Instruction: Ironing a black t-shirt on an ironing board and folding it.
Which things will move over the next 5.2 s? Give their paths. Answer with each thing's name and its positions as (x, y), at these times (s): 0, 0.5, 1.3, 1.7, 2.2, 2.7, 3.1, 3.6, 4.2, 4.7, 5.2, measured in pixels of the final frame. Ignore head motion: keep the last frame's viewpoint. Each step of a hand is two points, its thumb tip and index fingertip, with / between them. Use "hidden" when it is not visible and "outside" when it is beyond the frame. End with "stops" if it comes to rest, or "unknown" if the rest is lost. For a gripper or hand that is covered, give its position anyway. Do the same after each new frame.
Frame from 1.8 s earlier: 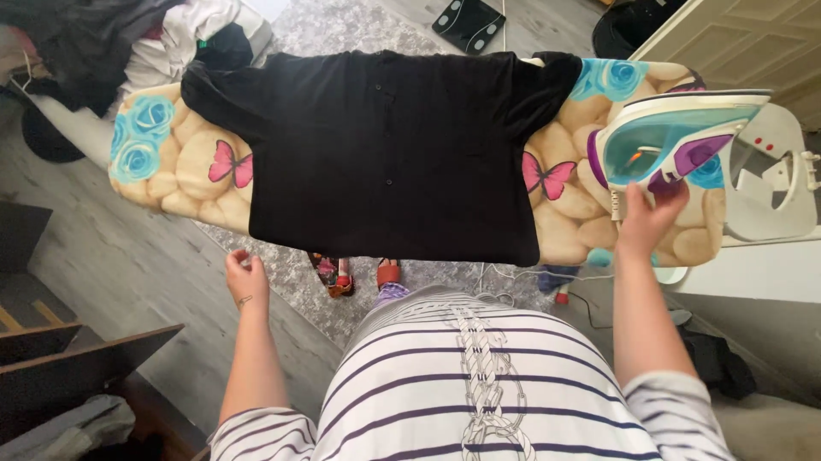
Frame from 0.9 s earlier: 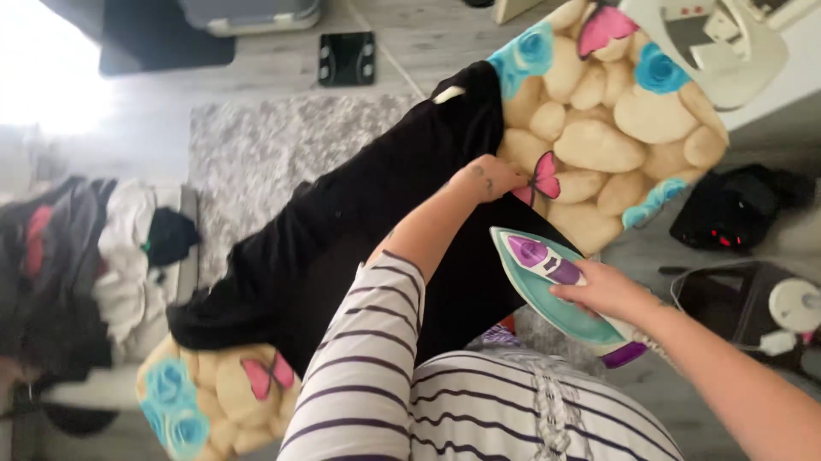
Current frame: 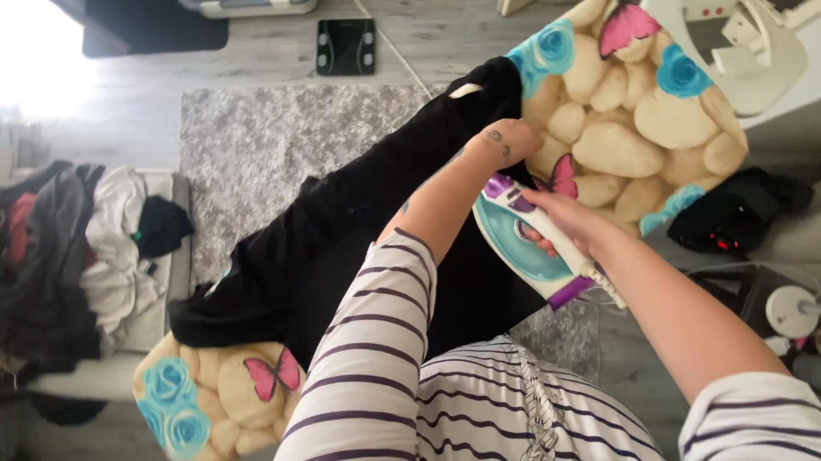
white, teal and purple steam iron: (526, 238) (539, 279) (470, 281) (532, 299) (380, 353) (337, 392) (320, 417) (346, 359) (284, 296) (322, 307) (337, 306)
black t-shirt: (378, 230) (401, 270) (401, 270) (401, 270) (396, 252) (394, 257) (390, 265) (401, 251) (381, 253) (388, 256) (400, 246)
left hand: (528, 146)/(532, 144) (404, 302)/(395, 291) (433, 325)/(427, 326) (322, 362)/(300, 367) (301, 324)/(297, 332) (293, 321)/(292, 324) (284, 329)/(282, 326) (266, 239)/(234, 233) (219, 228)/(217, 231) stops
right hand: (526, 191)/(528, 225) (515, 249)/(531, 271) (427, 259)/(461, 271) (498, 271)/(530, 287) (358, 327)/(382, 341) (329, 376)/(349, 384) (305, 409)/(328, 413) (339, 313)/(350, 347) (272, 252)/(274, 275) (338, 254)/(326, 279) (348, 253)/(349, 288)

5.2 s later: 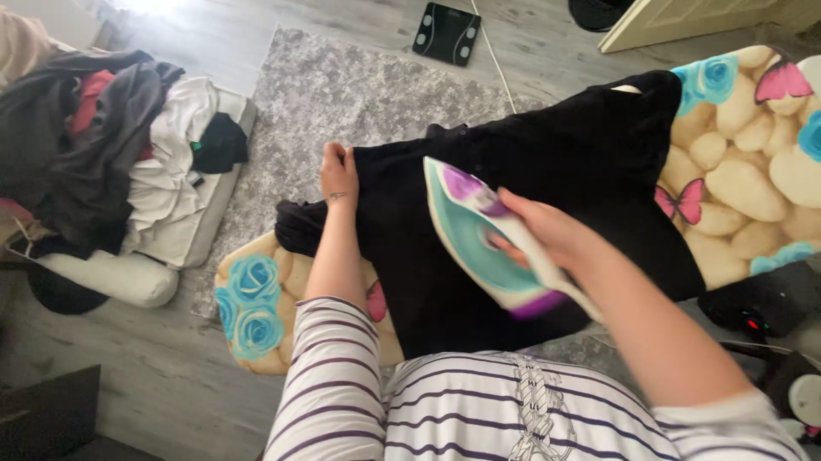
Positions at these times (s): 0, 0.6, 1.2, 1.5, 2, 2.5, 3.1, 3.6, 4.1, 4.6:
white, teal and purple steam iron: (488, 238) (642, 267) (627, 230) (600, 209) (598, 219) (753, 187) outside (814, 163) stops
black t-shirt: (526, 211) (512, 215) (512, 215) (509, 219) (503, 218) (522, 226) (522, 226) (503, 230) (508, 265) (495, 258)
left hand: (348, 146)/(340, 151) (491, 165)/(469, 175) (486, 145)/(467, 141) (463, 145)/(457, 137) (465, 143)/(463, 136) (444, 177)/(438, 168) (402, 340)/(367, 344) (404, 350)/(395, 353) (413, 422)/(409, 425) (416, 401)/(403, 399)
right hand: (508, 193)/(497, 227) (643, 241)/(643, 268) (613, 200)/(615, 227) (579, 180)/(584, 205) (571, 194)/(579, 221) (754, 202)/(755, 194) (795, 175)/(817, 164) (672, 273)/(687, 266) (687, 313)/(687, 309) (669, 319)/(672, 314)

